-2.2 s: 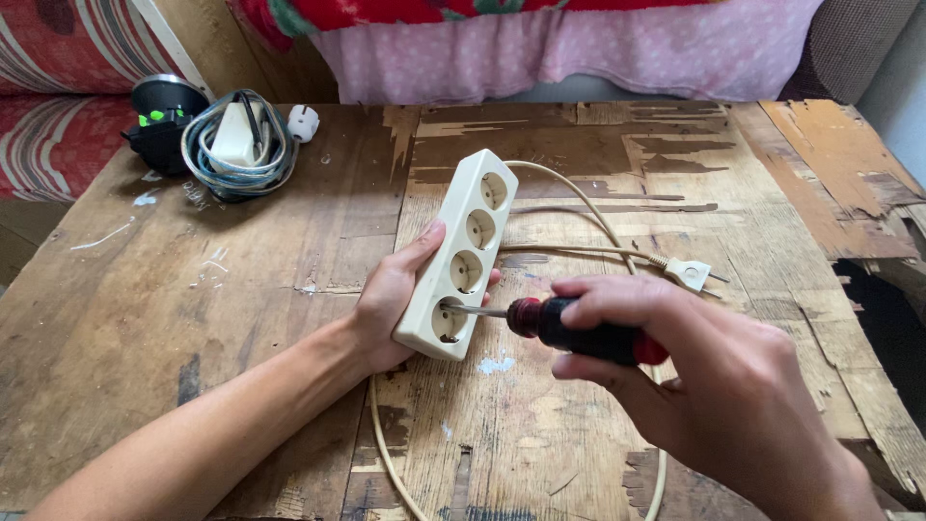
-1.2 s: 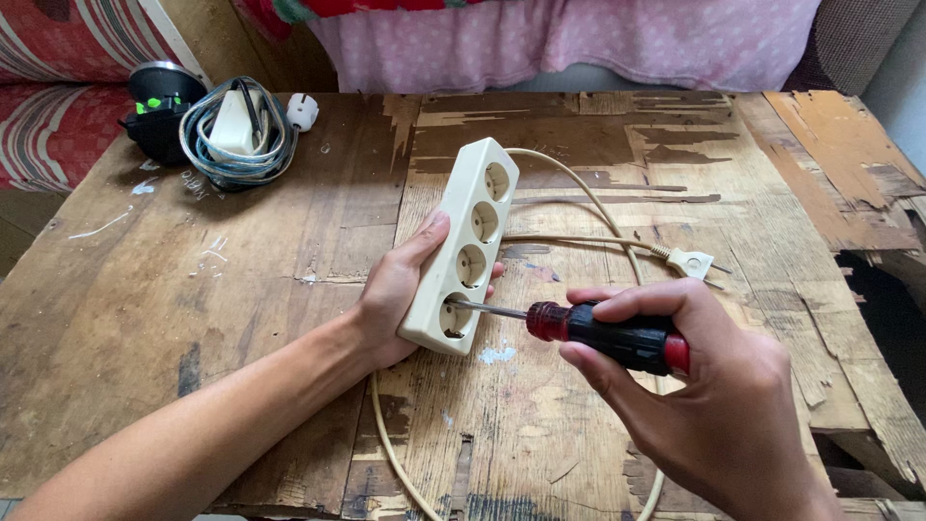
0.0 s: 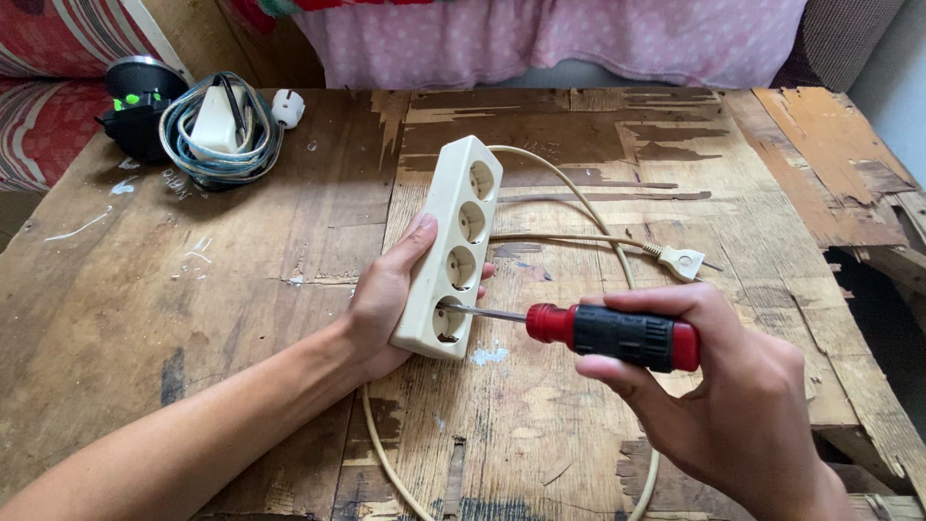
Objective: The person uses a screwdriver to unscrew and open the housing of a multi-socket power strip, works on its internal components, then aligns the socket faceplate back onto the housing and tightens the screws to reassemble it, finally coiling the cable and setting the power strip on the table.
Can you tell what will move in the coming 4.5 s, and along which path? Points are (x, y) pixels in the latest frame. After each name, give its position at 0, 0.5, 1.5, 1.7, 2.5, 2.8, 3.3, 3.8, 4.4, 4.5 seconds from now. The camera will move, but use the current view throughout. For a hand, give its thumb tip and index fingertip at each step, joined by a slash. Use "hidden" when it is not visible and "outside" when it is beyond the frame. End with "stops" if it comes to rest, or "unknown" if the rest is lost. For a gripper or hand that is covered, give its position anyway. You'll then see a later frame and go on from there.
cream four-socket power strip with cable: (450, 247) (451, 246) (445, 250) (449, 252) (464, 298) (467, 304) (462, 312) stops
red and black screwdriver: (579, 327) (574, 331) (533, 389) (526, 402) (752, 318) (735, 254) (659, 213) (721, 265) (733, 316) (734, 319)
left hand: (428, 220)/(461, 216) (430, 219)/(461, 212) (420, 223)/(466, 227) (430, 220)/(480, 231) (446, 275)/(498, 243) (453, 283)/(503, 251) (451, 292)/(504, 258) (448, 295)/(502, 256) (443, 291)/(490, 252) (444, 290)/(490, 252)
right hand: (579, 365)/(628, 292) (577, 336)/(622, 312) (512, 424)/(564, 373) (508, 452)/(567, 397) (780, 335)/(858, 290) (779, 233)/(844, 180) (661, 186)/(714, 138) (764, 229)/(819, 215) (773, 315)/(862, 294) (768, 326)/(857, 305)

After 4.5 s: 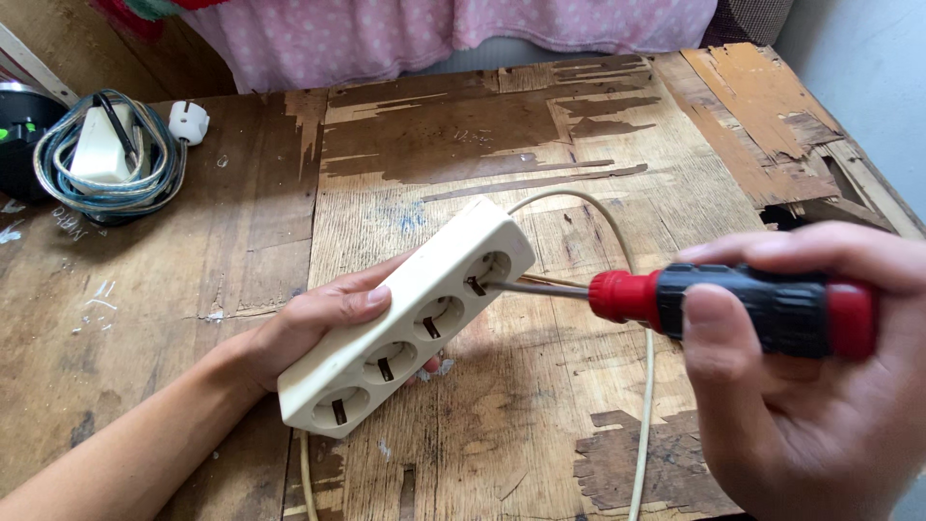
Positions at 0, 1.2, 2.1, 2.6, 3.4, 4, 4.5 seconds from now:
cream four-socket power strip with cable: (408, 318) (391, 301) (398, 309) (300, 199) (251, 10) (478, 314) (312, 40)
red and black screwdriver: (674, 301) (666, 184) (605, 204) (614, 196) stops
left hand: (384, 304)/(438, 252) (365, 253)/(437, 274) (354, 309)/(461, 245) (228, 182)/(385, 112) outside (478, 337)/(523, 219) outside
right hand: (705, 307)/(788, 275) (664, 194)/(714, 174) (602, 206)/(614, 184) (506, 227)/(491, 217) (449, 426)/(437, 382) outside (495, 398)/(482, 377)

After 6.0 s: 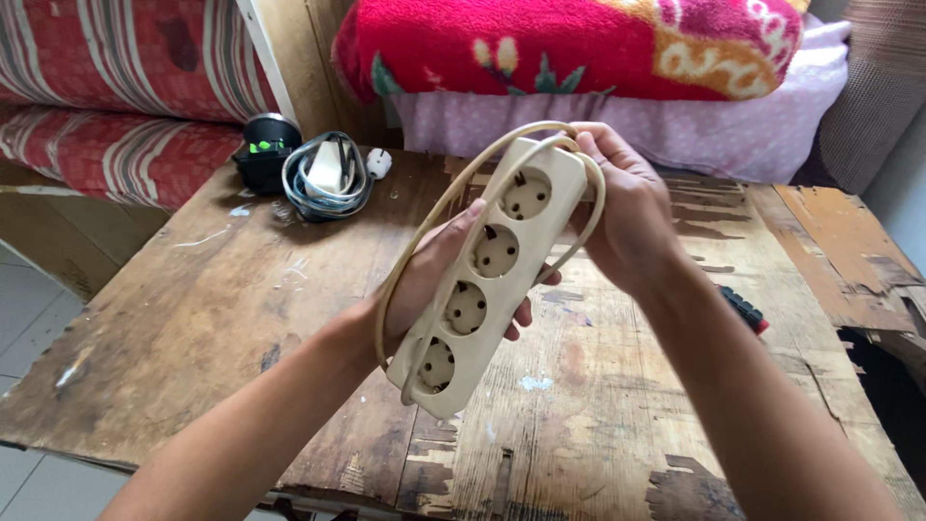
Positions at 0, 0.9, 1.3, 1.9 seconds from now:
cream four-socket power strip with cable: (485, 275) (460, 200) (440, 182) (444, 183)
left hand: (477, 200)/(546, 229) (392, 176)/(423, 185) (448, 217)/(378, 187) (448, 219)/(385, 200)
right hand: (588, 134)/(561, 137) (454, 163)/(451, 170) (440, 152)/(481, 157) (479, 192)/(495, 173)

